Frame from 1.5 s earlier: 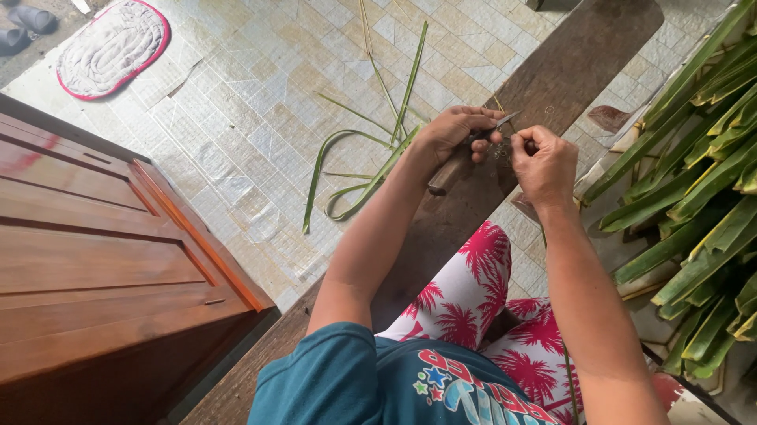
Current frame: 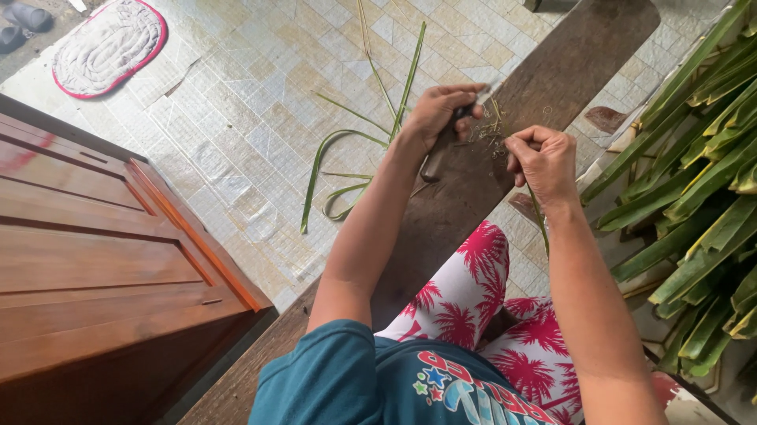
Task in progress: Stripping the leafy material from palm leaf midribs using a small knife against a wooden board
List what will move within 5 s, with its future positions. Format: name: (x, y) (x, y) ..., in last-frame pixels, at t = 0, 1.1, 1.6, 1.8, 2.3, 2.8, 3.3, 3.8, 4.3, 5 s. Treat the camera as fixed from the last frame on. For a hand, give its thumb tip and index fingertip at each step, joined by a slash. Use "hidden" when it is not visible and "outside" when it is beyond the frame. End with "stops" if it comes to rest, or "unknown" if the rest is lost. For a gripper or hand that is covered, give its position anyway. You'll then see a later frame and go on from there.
small wooden-handled knife: (448, 133) (453, 145) (454, 136) (441, 131) (452, 140) (455, 149) (452, 142) (448, 142) (465, 151) (457, 143)
left hand: (470, 94)/(479, 85) (478, 102)/(488, 89) (472, 95)/(479, 88) (463, 82)/(474, 71) (477, 100)/(489, 86) (486, 113)/(495, 108) (477, 101)/(488, 92) (475, 101)/(484, 96) (493, 115)/(502, 105) (481, 107)/(485, 101)
right hand: (510, 140)/(507, 144) (523, 128)/(520, 132) (513, 135)/(516, 139) (520, 132)/(518, 134) (517, 133)/(511, 134) (513, 135)/(510, 139) (519, 131)/(515, 136) (512, 137)/(509, 142) (515, 133)/(517, 140) (508, 141)/(507, 150)

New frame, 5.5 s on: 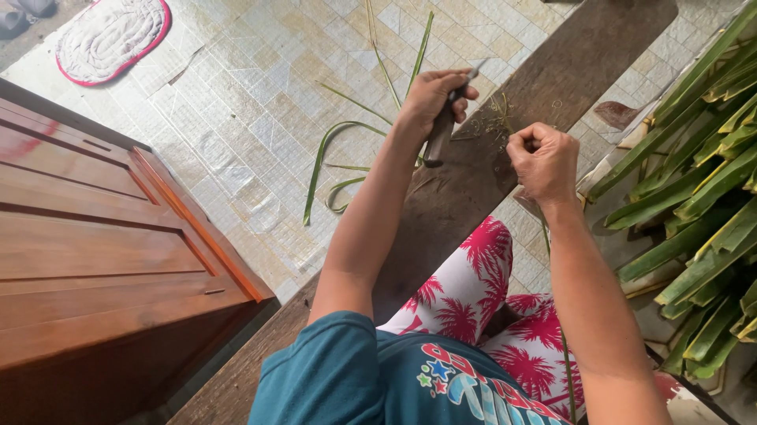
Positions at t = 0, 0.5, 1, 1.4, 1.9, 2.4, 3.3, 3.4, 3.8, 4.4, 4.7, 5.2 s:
small wooden-handled knife: (446, 117) (462, 141) (453, 134) (457, 137) (468, 149) (464, 147) (467, 145) (469, 150) (466, 144) (443, 119) (464, 145) (446, 131)
left hand: (462, 76)/(472, 69) (491, 106)/(498, 99) (481, 88)/(491, 83) (489, 96)/(497, 90) (504, 115)/(516, 107) (500, 116)/(511, 107) (502, 111)/(510, 102) (504, 115)/(512, 106) (497, 111)/(503, 103) (463, 74)/(476, 69) (495, 112)/(505, 103) (473, 87)/(478, 78)
right hand: (514, 141)/(514, 146) (519, 132)/(520, 140) (523, 131)/(517, 138) (522, 131)/(519, 136) (531, 122)/(525, 126) (527, 124)/(524, 129) (527, 121)/(523, 129) (524, 125)/(527, 132) (519, 129)/(520, 138) (515, 134)/(512, 139) (518, 129)/(517, 133) (514, 133)/(515, 140)

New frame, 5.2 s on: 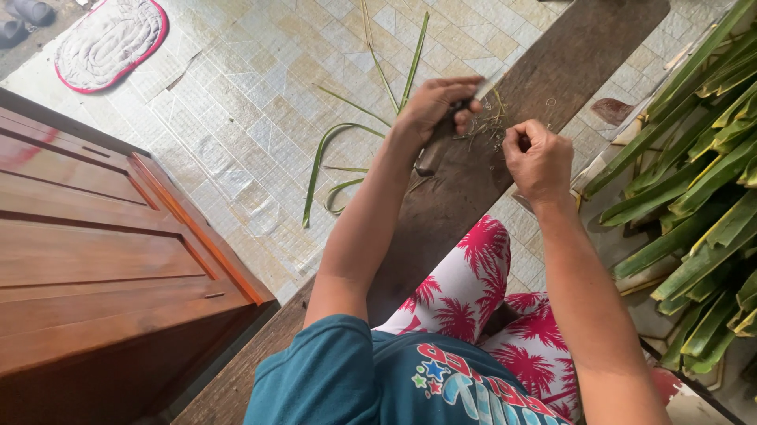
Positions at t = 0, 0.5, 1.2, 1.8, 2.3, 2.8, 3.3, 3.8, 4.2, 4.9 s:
small wooden-handled knife: (444, 132) (447, 135) (450, 132) (451, 133) (457, 145) (451, 140) (457, 143) (464, 146) stops
left hand: (470, 88)/(475, 79) (472, 94)/(480, 86) (472, 88)/(480, 78) (480, 86)/(494, 78) (492, 108)/(500, 102) (486, 104)/(492, 102) (490, 105)/(497, 98) (493, 108)/(498, 101) (488, 102)/(491, 98) (495, 110)/(503, 106)
right hand: (511, 134)/(512, 141) (509, 134)/(514, 139) (512, 133)/(510, 142) (518, 128)/(509, 133) (521, 125)/(516, 129) (516, 129)/(511, 136) (523, 125)/(519, 128) (517, 130)/(520, 136) (512, 136)/(508, 142) (519, 133)/(517, 138)

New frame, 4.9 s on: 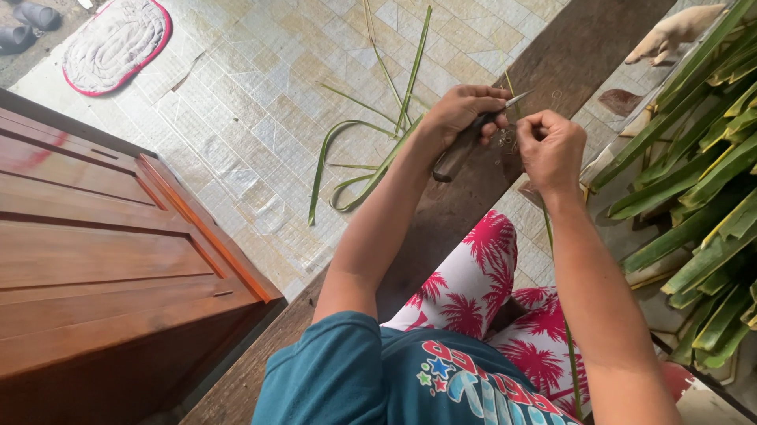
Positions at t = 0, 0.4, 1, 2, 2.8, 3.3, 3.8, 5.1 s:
small wooden-handled knife: (468, 138) (450, 127) (459, 139) (451, 126) (466, 135) (462, 135) (463, 136) (465, 130)
thin green palm leaf midrib: (548, 224) (550, 230) (541, 207) (548, 203) (553, 196) (556, 196) (561, 196) (556, 200)
left hand: (500, 102)/(509, 97) (481, 85)/(490, 81) (494, 100)/(500, 91) (484, 78)/(493, 72) (503, 93)/(511, 85) (501, 92)/(510, 86) (501, 93)/(511, 84) (499, 87)/(508, 75)
right hand: (525, 125)/(522, 130) (517, 132)/(516, 137) (522, 126)/(527, 132) (521, 119)/(521, 126) (529, 112)/(523, 118) (534, 111)/(526, 115) stops

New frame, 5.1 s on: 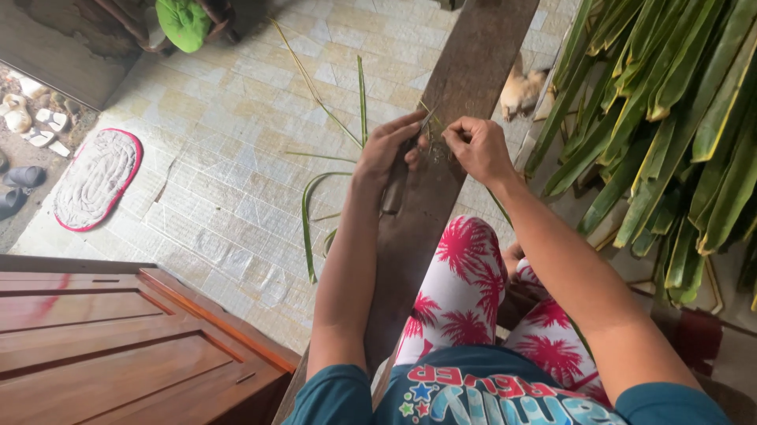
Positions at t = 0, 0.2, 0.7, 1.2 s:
left hand: (414, 124)/(420, 110) (419, 125)/(424, 115) (419, 117)/(421, 105) (401, 116)/(403, 109)

